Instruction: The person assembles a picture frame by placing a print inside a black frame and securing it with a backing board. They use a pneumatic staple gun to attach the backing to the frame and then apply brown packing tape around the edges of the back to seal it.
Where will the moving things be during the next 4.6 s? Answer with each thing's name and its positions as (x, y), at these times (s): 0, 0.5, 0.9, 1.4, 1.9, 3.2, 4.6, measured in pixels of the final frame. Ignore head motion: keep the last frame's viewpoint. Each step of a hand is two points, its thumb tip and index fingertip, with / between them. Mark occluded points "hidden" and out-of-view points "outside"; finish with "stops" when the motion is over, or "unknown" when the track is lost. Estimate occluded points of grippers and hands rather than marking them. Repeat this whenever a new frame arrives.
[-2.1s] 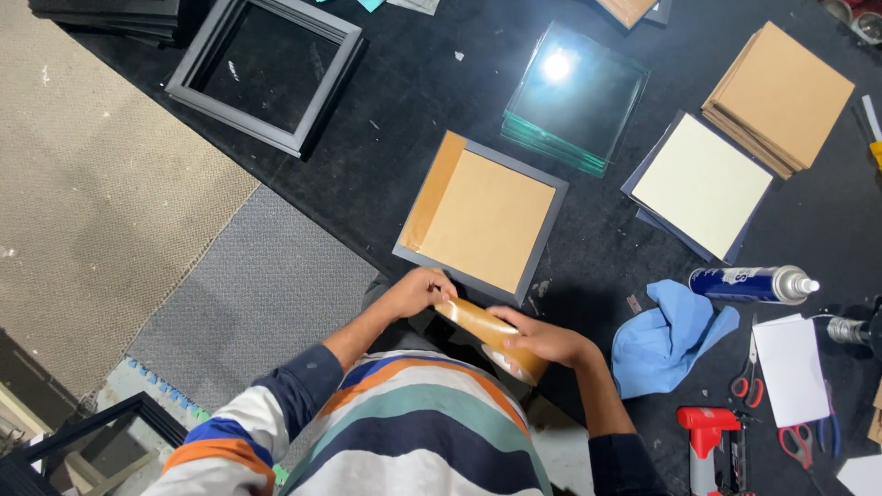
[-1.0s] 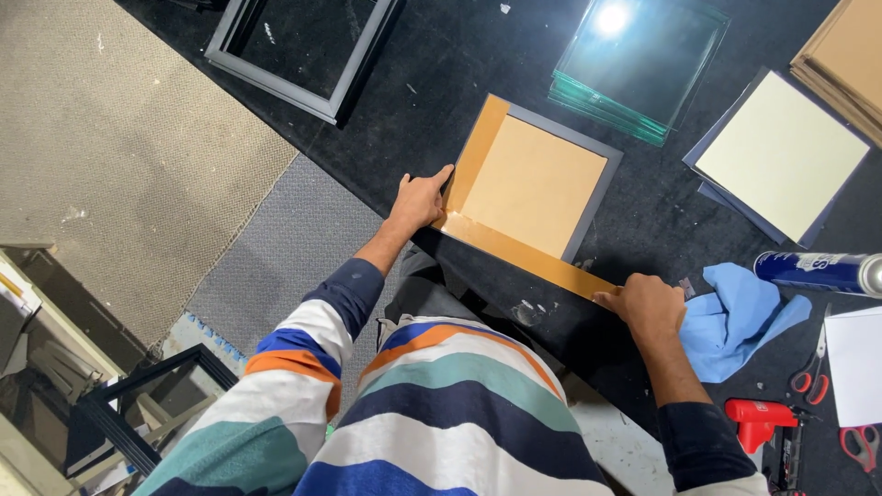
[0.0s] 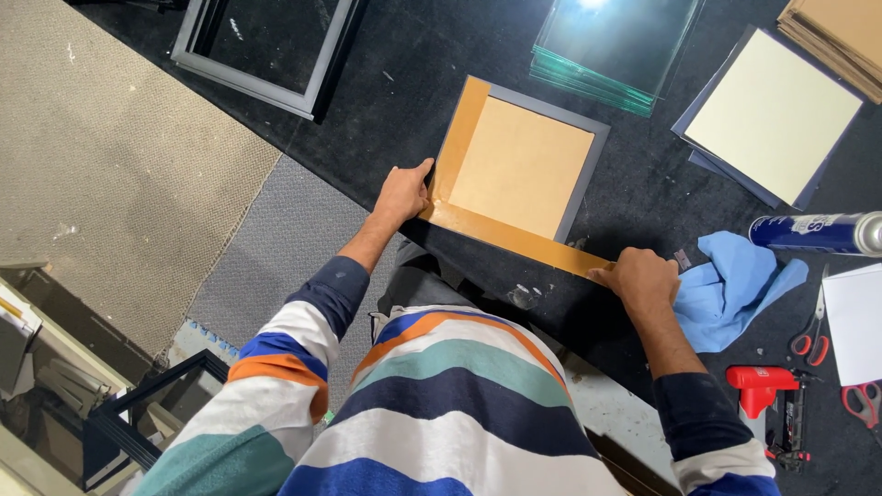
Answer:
small razor blade: (682, 259) (682, 259) (682, 259) (682, 259) hidden (555, 240) (716, 278)
left hand: (422, 203)/(430, 159) (423, 202)/(429, 153) (469, 212)/(469, 174) (475, 259)/(489, 221) (430, 248)/(440, 204) (484, 243)/(530, 246) (506, 250)/(547, 243)
right hand: (592, 272)/(624, 276) (590, 270)/(615, 272) (598, 265)/(611, 268) (587, 266)/(614, 264) (679, 242)/(687, 251) (553, 246)/(558, 236) (699, 280)/(709, 268)

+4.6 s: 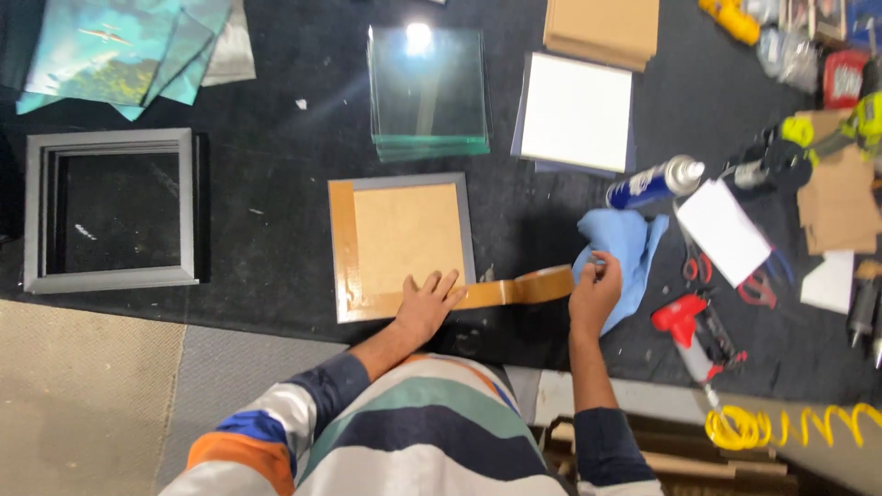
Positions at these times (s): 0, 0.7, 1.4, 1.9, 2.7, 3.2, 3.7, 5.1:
black picture frame with leaf print and brown backing: (402, 247) (400, 248) (396, 242) (387, 263) (395, 237) stops
roll of brown packing tape: (546, 284) (537, 289) (514, 339) (529, 335) (456, 352) (430, 321) (548, 290) (544, 291)
small razor blade: (597, 262) (555, 220) stops
left hand: (434, 313)/(464, 290) (453, 330)/(469, 287) (472, 311)/(469, 287) (416, 356)/(427, 303) (385, 324)/(390, 323) (371, 304)/(369, 300) (332, 296)/(328, 293) (326, 305)/(321, 301)
right hand: (588, 267)/(590, 255) (516, 297)/(517, 275) (510, 340)/(468, 310) (521, 322)/(489, 294) (437, 355)/(411, 336) (423, 327)/(418, 299) (503, 300)/(533, 286) (498, 302)/(529, 289)

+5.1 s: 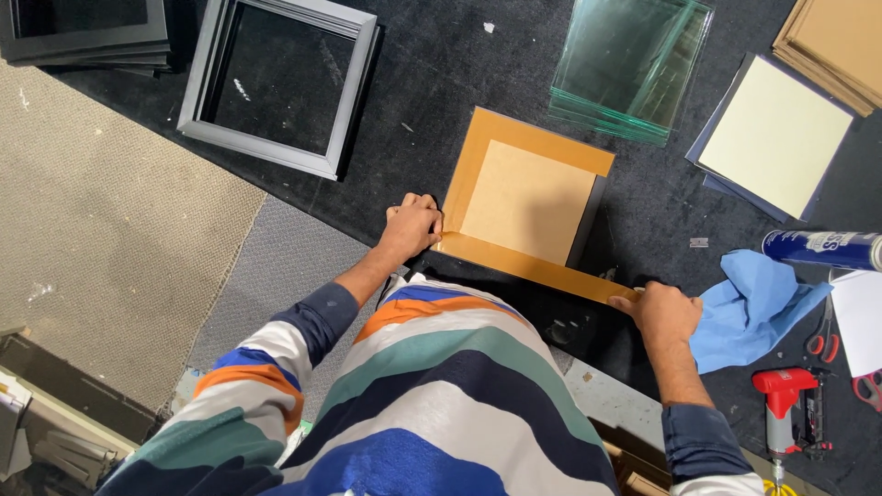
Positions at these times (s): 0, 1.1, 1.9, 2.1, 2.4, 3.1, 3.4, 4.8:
small razor blade: (699, 242) (699, 242) (699, 242) (699, 242) (699, 242) (694, 226) (605, 258) (590, 294)
left hand: (438, 242)/(435, 236) (438, 232)/(444, 185) (464, 277)/(488, 246) (438, 272)/(454, 239) (437, 252)/(436, 224) (531, 271)/(555, 258) (526, 281)/(565, 271) (524, 285)/(566, 274)
right hand: (610, 303)/(647, 301) (606, 299)/(638, 299) (616, 296)/(647, 298) (621, 297)/(648, 298) (672, 257)/(689, 251) (689, 237)/(698, 239) (609, 265)/(616, 256) (599, 302)/(601, 297)

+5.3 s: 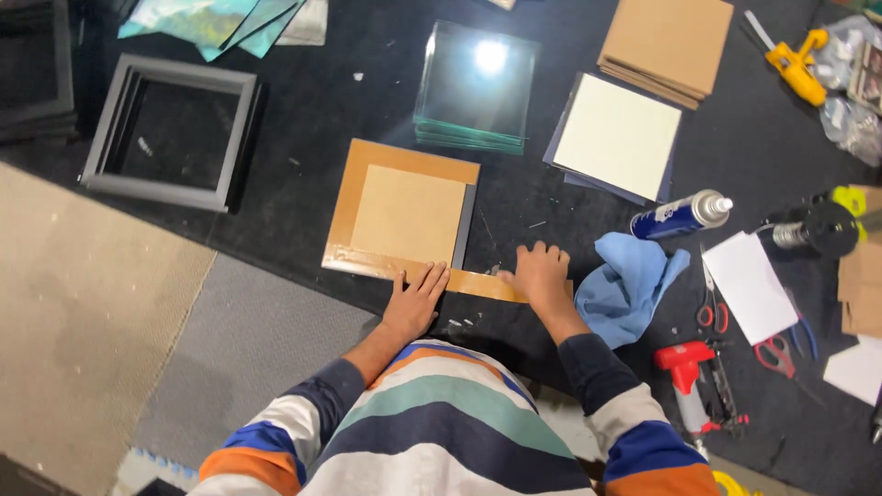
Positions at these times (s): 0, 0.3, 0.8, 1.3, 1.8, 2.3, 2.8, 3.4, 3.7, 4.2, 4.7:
black picture frame with leaf print and brown backing: (402, 216) (402, 218) (401, 218) (400, 236) (400, 223) stops
roll of brown packing tape: (546, 291) (535, 292) (519, 297) (513, 333) (460, 329) (491, 304) (547, 285) (541, 286) stops
small razor blade: (510, 247) (533, 225) stops
left hand: (433, 312)/(447, 275) (446, 319)/(449, 274) (460, 299)/(448, 262) (343, 315)/(363, 297) (389, 290)/(397, 280) (350, 274)/(346, 246) (331, 270)/(327, 240) (329, 271)/(326, 241) (327, 271)/(325, 240) (328, 270)/(325, 242) (324, 265)/(321, 234)
right hand: (503, 271)/(522, 250) (495, 289)/(498, 282) (516, 279)/(495, 241) (504, 319)/(481, 290) (444, 320)/(427, 304) (462, 297)/(472, 286) (505, 293)/(534, 284) (499, 294)/(527, 283) (499, 297)/(526, 286) stops

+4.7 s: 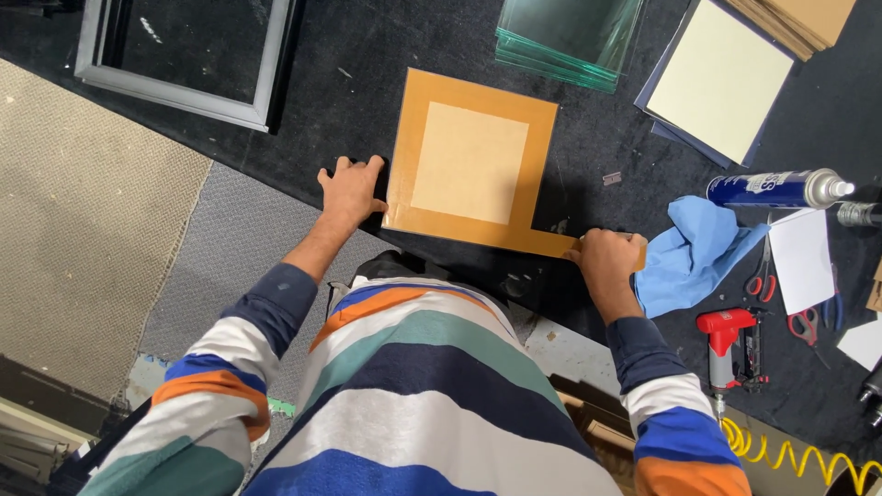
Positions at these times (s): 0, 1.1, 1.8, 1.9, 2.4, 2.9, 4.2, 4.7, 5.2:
roll of brown packing tape: (615, 252) (617, 249) (615, 251) (615, 251) (615, 251) (615, 251) (620, 252) (676, 209) (652, 201)
small razor blade: (612, 178) (612, 178) (610, 189) (610, 178) (537, 237) (533, 237) hidden hidden hidden
left hand: (383, 206)/(380, 170) (369, 247)/(378, 210) (393, 204)/(383, 198) (389, 197)/(382, 197) (476, 250)/(510, 235) (473, 250)/(508, 238) (479, 247)/(519, 243) (501, 259)/(532, 240) (740, 430)/(691, 421)
right hand: (568, 257)/(594, 250) (573, 246)/(596, 240) (608, 190)/(618, 185) (605, 187)/(615, 183) (536, 241)/(540, 230) (533, 240)/(538, 232) (588, 262)/(593, 261) (641, 207)/(649, 203) (603, 209)/(612, 211)

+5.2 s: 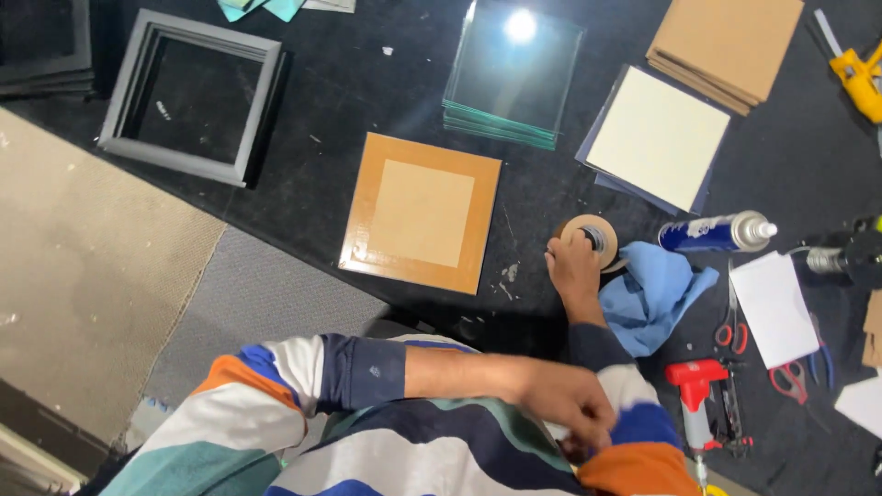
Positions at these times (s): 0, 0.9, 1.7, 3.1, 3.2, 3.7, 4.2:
black picture frame with leaf print and brown backing: (420, 212) (423, 214) (421, 212) (443, 165) (455, 167) (446, 187) (443, 175)
left hand: (610, 456)/(572, 449) (403, 300)/(393, 258) (461, 197)/(443, 152) (334, 98)/(362, 83) (341, 102)/(377, 101) (349, 163)/(373, 126) (334, 144)/(364, 116)
right hand: (549, 252)/(556, 253) (444, 319)/(448, 275) (469, 306)/(445, 271) (529, 223)/(549, 197) (538, 227)/(561, 198) (482, 182)/(560, 156) (399, 193)/(420, 138)

